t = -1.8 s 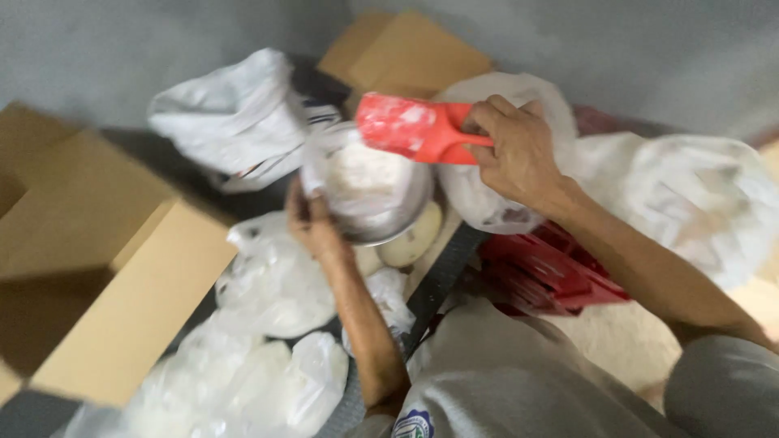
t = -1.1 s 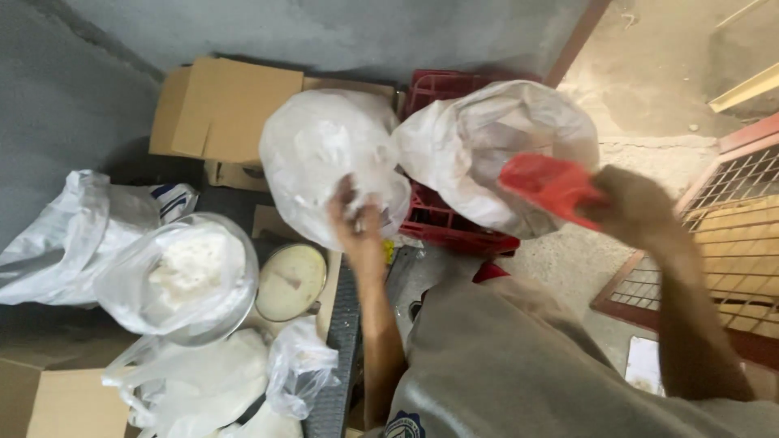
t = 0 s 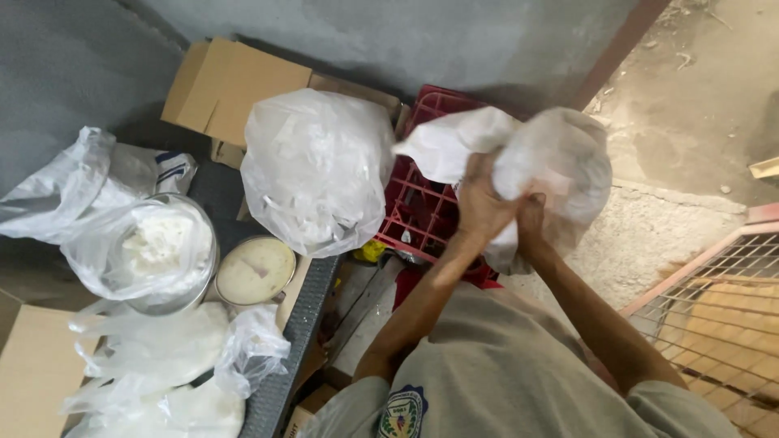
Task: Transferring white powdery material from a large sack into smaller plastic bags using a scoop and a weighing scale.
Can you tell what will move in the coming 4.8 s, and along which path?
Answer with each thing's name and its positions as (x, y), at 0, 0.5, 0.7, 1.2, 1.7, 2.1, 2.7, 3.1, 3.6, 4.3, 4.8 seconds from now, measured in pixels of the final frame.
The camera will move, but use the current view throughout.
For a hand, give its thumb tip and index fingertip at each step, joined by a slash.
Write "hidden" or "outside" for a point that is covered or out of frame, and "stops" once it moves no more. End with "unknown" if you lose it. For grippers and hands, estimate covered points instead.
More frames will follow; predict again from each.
red plastic scoop: (511, 180) (511, 196) (489, 191) (494, 195) (495, 199) (495, 201) (496, 201) (497, 201) (509, 206) (501, 201) (501, 191)
large white woven sack: (517, 170) (518, 176) (494, 176) (485, 179) (524, 181) (498, 176) (508, 173) (490, 179) (495, 180) (494, 166) (495, 156)
left hand: (531, 191)/(502, 145) (521, 181)/(484, 142) (444, 181)/(425, 153) (441, 184)/(418, 158) (561, 240)/(565, 182) (408, 168)/(399, 167) (431, 136)/(427, 136) (404, 138)/(398, 138) (399, 139)/(400, 138) (397, 107)/(396, 108) (435, 112)/(407, 81)
right hand: (515, 204)/(510, 190) (513, 205)/(520, 208) (500, 225)/(508, 205) (500, 225)/(509, 204) (497, 222)/(501, 212) (504, 208)/(499, 202) (509, 216)/(511, 200) (498, 223)/(508, 202) (505, 224)/(522, 204) (504, 216)/(518, 200) (522, 217)/(530, 204)

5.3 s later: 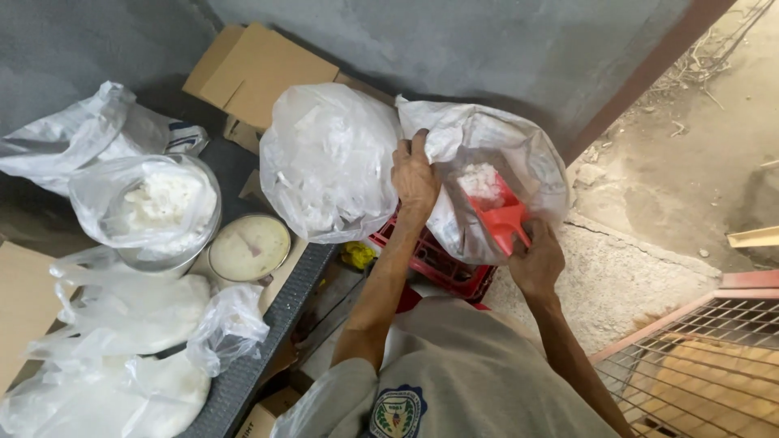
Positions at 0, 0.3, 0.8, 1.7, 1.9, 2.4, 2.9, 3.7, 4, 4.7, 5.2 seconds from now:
red plastic scoop: (495, 208) (509, 211) (488, 208) (175, 187) (157, 196) (114, 209) (144, 180) (224, 185) (370, 210) (486, 209) (472, 216)
large white woven sack: (484, 170) (498, 169) (490, 176) (490, 176) (490, 176) (490, 176) (490, 176) (490, 176) (490, 176) (479, 193) (488, 186)
small clear bag of white powder: (146, 203) (146, 203) (146, 203) (162, 216) (168, 217) (167, 219) (173, 215) (182, 215) (149, 210) stops
left hand: (430, 166)/(425, 129) (441, 160)/(413, 126) (357, 189)/(340, 167) (136, 236)/(140, 228) (136, 233)/(137, 228) (135, 232)/(141, 219) (132, 228)/(139, 215) (132, 233)/(114, 225) (86, 248)/(51, 248) (438, 194)/(411, 169) (468, 169)/(445, 115)
right hand: (520, 240)/(525, 227) (534, 237)/(545, 228) (524, 229)/(535, 221) (203, 181)/(192, 166) (180, 175)/(170, 180) (133, 212)/(125, 220) (174, 184)/(167, 195) (265, 192)/(263, 179) (385, 235)/(392, 220) (478, 228)/(497, 219) (482, 243)/(490, 227)

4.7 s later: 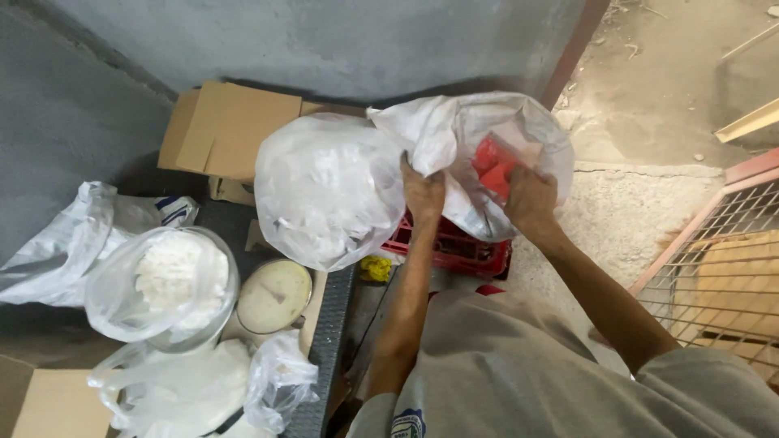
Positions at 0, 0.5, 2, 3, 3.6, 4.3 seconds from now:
red plastic scoop: (494, 168) (481, 181) (511, 96) (495, 199) (477, 194) (484, 198)
large white woven sack: (481, 156) (489, 144) (489, 79) (482, 164) stops
large translucent stuffed plastic bag: (330, 190) (330, 190) (330, 190) (330, 190) (318, 177) (327, 166)
left hand: (442, 168)/(406, 152) (465, 130)/(425, 83) (397, 176)/(374, 165) (389, 193)/(392, 195) (391, 171)/(389, 173) (373, 155)/(358, 155)
right hand: (492, 189)/(508, 173) (500, 204)/(503, 186) (518, 113)/(527, 119) (516, 210)/(505, 185) (505, 214)/(498, 194) (493, 213)/(495, 193)

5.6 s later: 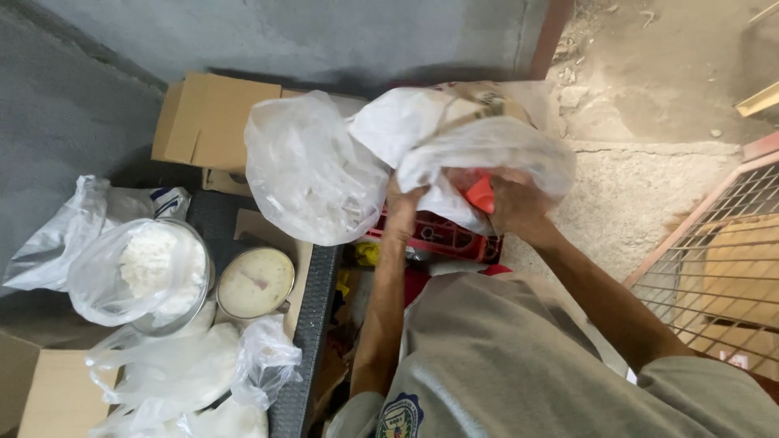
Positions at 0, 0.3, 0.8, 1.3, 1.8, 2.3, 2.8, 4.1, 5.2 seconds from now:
red plastic scoop: (480, 192) (485, 193) (494, 195) (488, 193) (482, 191) (484, 191) (486, 192) (467, 175) (269, 208)
large white woven sack: (465, 148) (493, 151) (460, 146) (460, 142) (440, 137) (443, 130) (425, 142) (437, 131) (466, 104)
left hand: (429, 187)/(417, 158) (485, 205)/(493, 169) (403, 166)/(395, 149) (471, 191)/(463, 166) (400, 165)/(395, 141) (476, 192)/(467, 163) (400, 174)/(390, 152) (366, 144)/(338, 115) (161, 310)/(135, 306)
right hand: (490, 215)/(497, 190) (484, 207)/(492, 195) (520, 211)/(522, 198) (468, 204)/(481, 182) (502, 211)/(506, 196) (478, 204)/(481, 192) (510, 211)/(511, 197) (495, 198)/(501, 184) (304, 208)/(298, 182)

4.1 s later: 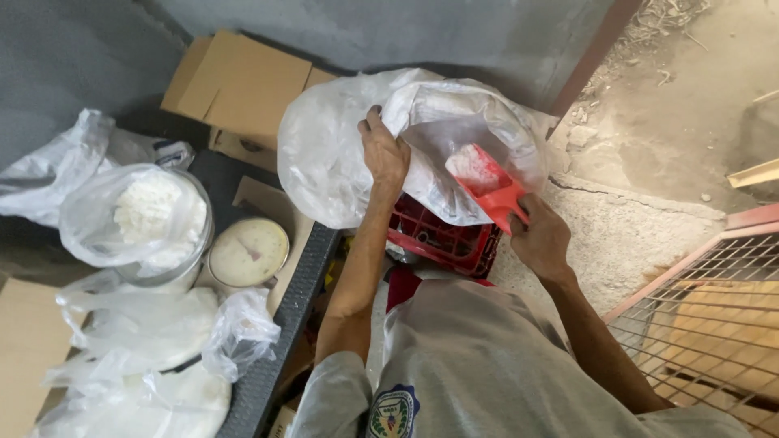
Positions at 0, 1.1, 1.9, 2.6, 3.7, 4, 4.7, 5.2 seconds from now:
red plastic scoop: (489, 189) (297, 182) (137, 203) (137, 230) (152, 179) (126, 184) (96, 183) (76, 184)
large white woven sack: (460, 144) (443, 152) stops
small clear bag of white powder: (136, 219) (136, 219) (180, 234) (141, 251) (171, 238) (155, 255) (213, 227) (181, 241)
left hand: (395, 141)/(375, 107) (166, 264)/(141, 255) (139, 248)/(138, 235) (113, 266)/(114, 253) (108, 187)/(102, 165) (158, 206)/(87, 159) (59, 190)/(66, 173) (25, 192)/(43, 173)
right hand: (512, 216)/(520, 203) (333, 188)/(332, 162) (161, 212)/(169, 221) (160, 239)/(169, 246) (162, 176)/(174, 182) (119, 162)/(124, 169) (191, 183)/(203, 157) (168, 182)/(149, 168)

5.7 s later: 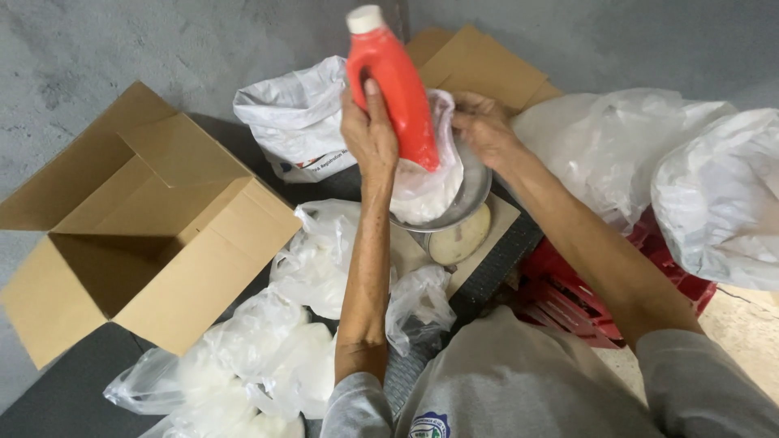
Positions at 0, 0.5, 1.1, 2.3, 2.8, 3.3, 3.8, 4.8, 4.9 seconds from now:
red plastic scoop: (393, 95) (371, 92) (432, 93) (410, 99) (403, 117) (443, 92) (465, 87) (475, 111) (481, 112)
small clear bag of white powder: (428, 176) (428, 171) (419, 182) (419, 182) (419, 182) (419, 160) (435, 162) (413, 159) (413, 155)
left hand: (370, 83)/(371, 80) (348, 82)/(326, 76) (437, 99)/(424, 76) (421, 110)/(364, 45) (392, 82)/(385, 72) (390, 144)/(371, 135) (411, 152)/(405, 139) (368, 159)/(357, 158) (370, 162)/(358, 160)
right hand: (445, 115)/(442, 104) (462, 109)/(455, 100) (430, 71)/(445, 55) (425, 69)/(431, 60) (408, 101)/(412, 83) (476, 76)/(484, 72) (475, 81)/(489, 65) (519, 91)/(518, 87) (526, 96)/(523, 96)

